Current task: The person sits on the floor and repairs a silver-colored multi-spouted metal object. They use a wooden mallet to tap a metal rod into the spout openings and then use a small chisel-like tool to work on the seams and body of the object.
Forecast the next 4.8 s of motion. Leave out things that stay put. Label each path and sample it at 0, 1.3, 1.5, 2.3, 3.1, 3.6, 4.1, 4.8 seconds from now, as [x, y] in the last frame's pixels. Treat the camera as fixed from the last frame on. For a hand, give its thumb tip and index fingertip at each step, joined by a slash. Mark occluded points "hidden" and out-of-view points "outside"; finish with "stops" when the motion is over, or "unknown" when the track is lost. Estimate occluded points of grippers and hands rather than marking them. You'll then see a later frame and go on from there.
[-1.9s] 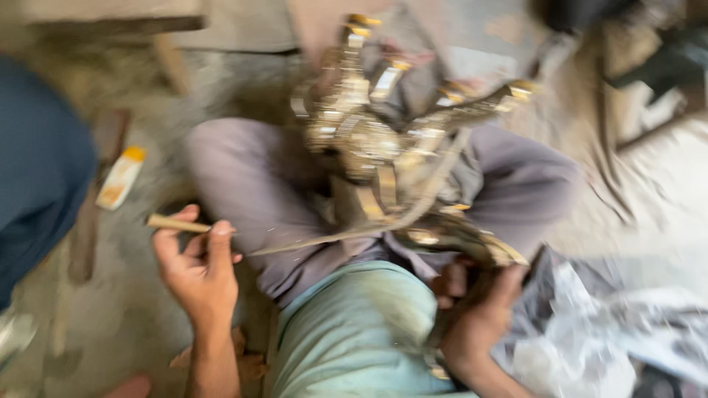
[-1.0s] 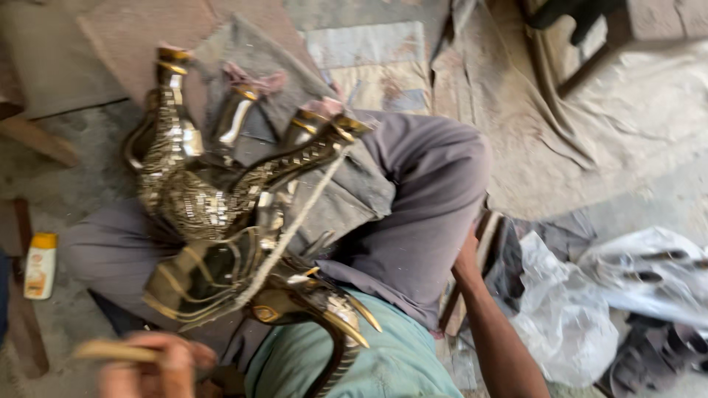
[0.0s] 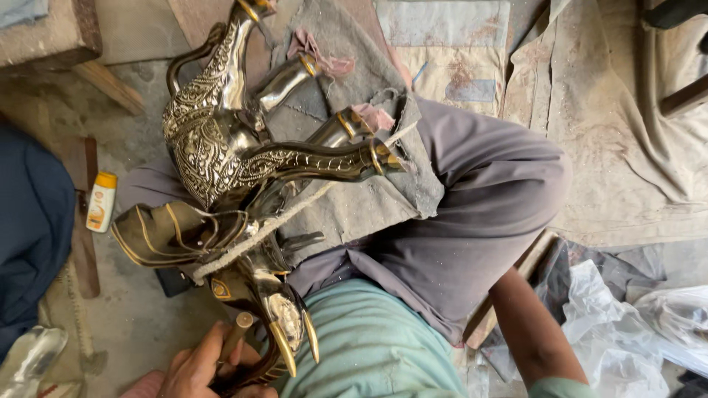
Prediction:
engraved metal elephant statue: [221, 166] [253, 179] [265, 171] stops
small metal chisel: [236, 341] [186, 374] [246, 365] hidden hidden hidden hidden hidden
dark flat sharpening stone: hidden hidden [449, 325] [448, 320] hidden hidden hidden [428, 249]
left hand: [258, 388]/[228, 333] [228, 352]/[218, 339] [236, 347]/[220, 330] [366, 297]/[364, 289] [300, 297]/[304, 265] unknown
right hand: [470, 153]/[477, 159] [380, 261]/[375, 243] [450, 334]/[450, 281] [437, 299]/[429, 278] [450, 272]/[444, 258] [456, 288]/[451, 273] [461, 283]/[460, 274] [413, 245]/[411, 221]

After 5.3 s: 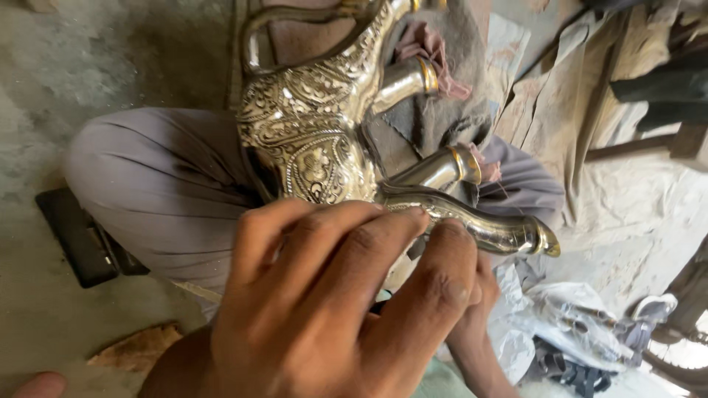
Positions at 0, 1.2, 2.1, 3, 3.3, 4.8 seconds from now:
left hand: [461, 296]/[441, 242] [471, 335]/[448, 226] outside/[460, 215] [464, 274]/[461, 248] [443, 265]/[452, 253] [434, 294]/[409, 234]
right hand: [434, 256]/[442, 239] [414, 250]/[422, 235] [411, 246]/[420, 231] [418, 276]/[426, 259] [424, 281]/[433, 266] [432, 257]/[442, 269]

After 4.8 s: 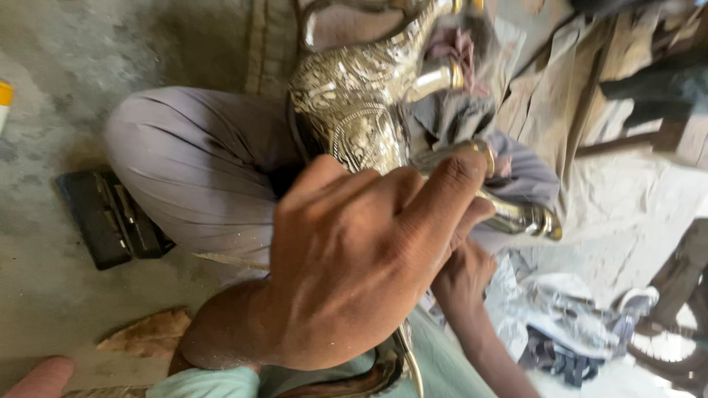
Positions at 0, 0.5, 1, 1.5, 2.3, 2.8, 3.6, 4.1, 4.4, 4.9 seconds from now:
left hand: [498, 207]/[478, 158] [493, 218]/[482, 146] [478, 212]/[472, 144] [475, 199]/[475, 113] [456, 187]/[461, 178] [516, 199]/[482, 121] [478, 192]/[468, 136] [483, 203]/[485, 134] [487, 199]/[485, 135] [477, 188]/[476, 125]
right hand: [439, 230]/[447, 241] [426, 231]/[444, 233] [432, 235]/[446, 218] [423, 253]/[439, 262] [428, 234]/[441, 244] [427, 231]/[437, 240] [430, 233]/[449, 217] [438, 224]/[438, 240] [438, 224]/[441, 242] [428, 224]/[444, 212]

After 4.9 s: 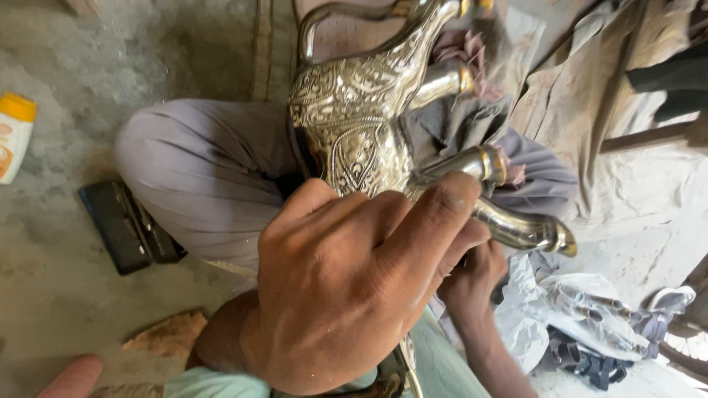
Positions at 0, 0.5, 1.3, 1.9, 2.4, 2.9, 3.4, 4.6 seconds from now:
engraved metal elephant statue: [363, 155] [363, 155] [363, 155] [363, 155] [363, 155] [363, 155] [363, 155] [410, 245]
small metal chisel: hidden hidden hidden [521, 370] [496, 368] outside [243, 312] [492, 344]
dark flat sharpening stone: hidden hidden hidden [478, 334] [490, 369] [491, 350] [461, 251] [573, 380]
left hand: [477, 240]/[472, 173] [486, 236]/[475, 175] [475, 249]/[463, 185] [524, 396]/[545, 348] [503, 385]/[518, 351] outside/[480, 382] [246, 324]/[234, 279] [511, 362]/[488, 341]
right hand: [443, 241]/[460, 229] [439, 241]/[457, 227] [455, 220]/[458, 229] [458, 339]/[466, 314] [452, 345]/[479, 324] [515, 360]/[537, 333] [445, 256]/[479, 247] [541, 345]/[492, 337]

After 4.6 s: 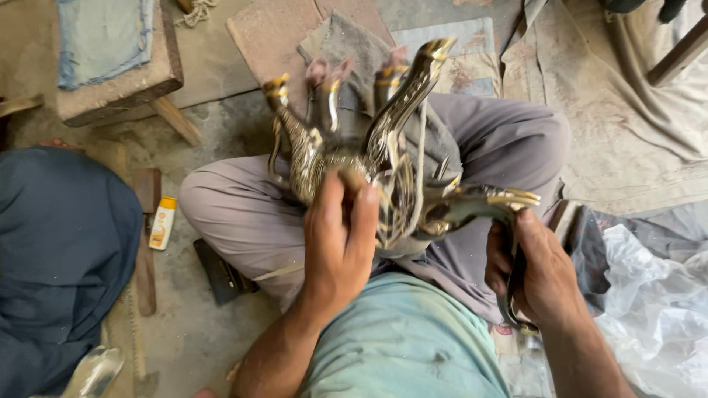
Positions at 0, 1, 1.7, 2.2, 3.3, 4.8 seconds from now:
engraved metal elephant statue: [360, 182] [362, 200] stops
small metal chisel: [354, 182] [327, 102] [429, 98] [457, 121] [464, 104] [468, 126]
wooden mallet stick: [561, 221] [532, 252] [592, 211] [580, 88] [529, 162] [576, 147]
left hand: [366, 186]/[364, 188] [357, 116]/[331, 102] [435, 123]/[431, 85] [442, 137]/[455, 111] [458, 125]/[471, 93] [455, 142]/[471, 117]
right hand: [529, 218]/[493, 236] [519, 267]/[536, 275] [558, 246]/[592, 246] [506, 175]/[529, 160] [504, 215]/[527, 217] [535, 196]/[545, 177]

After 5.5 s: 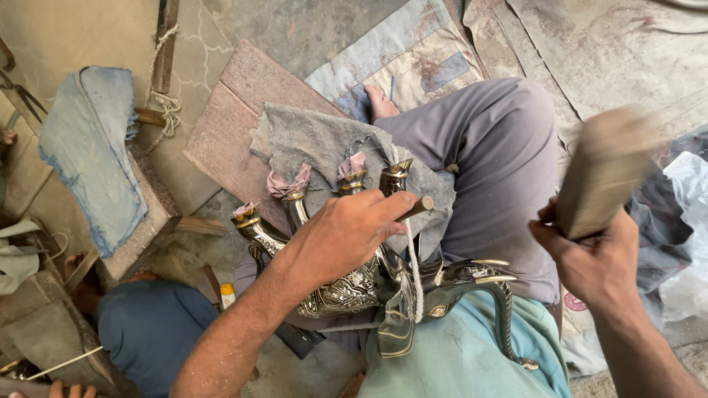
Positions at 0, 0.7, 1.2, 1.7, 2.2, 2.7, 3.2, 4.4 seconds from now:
small metal chisel: [415, 209] [419, 211] [420, 212] [421, 215] [421, 204] [402, 200] [399, 204] [425, 207]
wooden mallet stick: [603, 177] [527, 202] [602, 197] [533, 217] [628, 186] [586, 148] [480, 148] [608, 150]
left hand: [400, 232]/[410, 201] [405, 233]/[412, 204] [401, 234]/[417, 206] [399, 231]/[415, 206] [401, 227]/[415, 198] [399, 225]/[403, 189] [396, 230]/[396, 199] [410, 228]/[420, 201]
right hand: [541, 223]/[557, 204] [527, 230]/[537, 216] [538, 236]/[548, 216] [550, 259]/[555, 225] [541, 244]/[550, 224] [531, 223]/[581, 159] [512, 217]/[519, 183] [499, 221]/[518, 205]

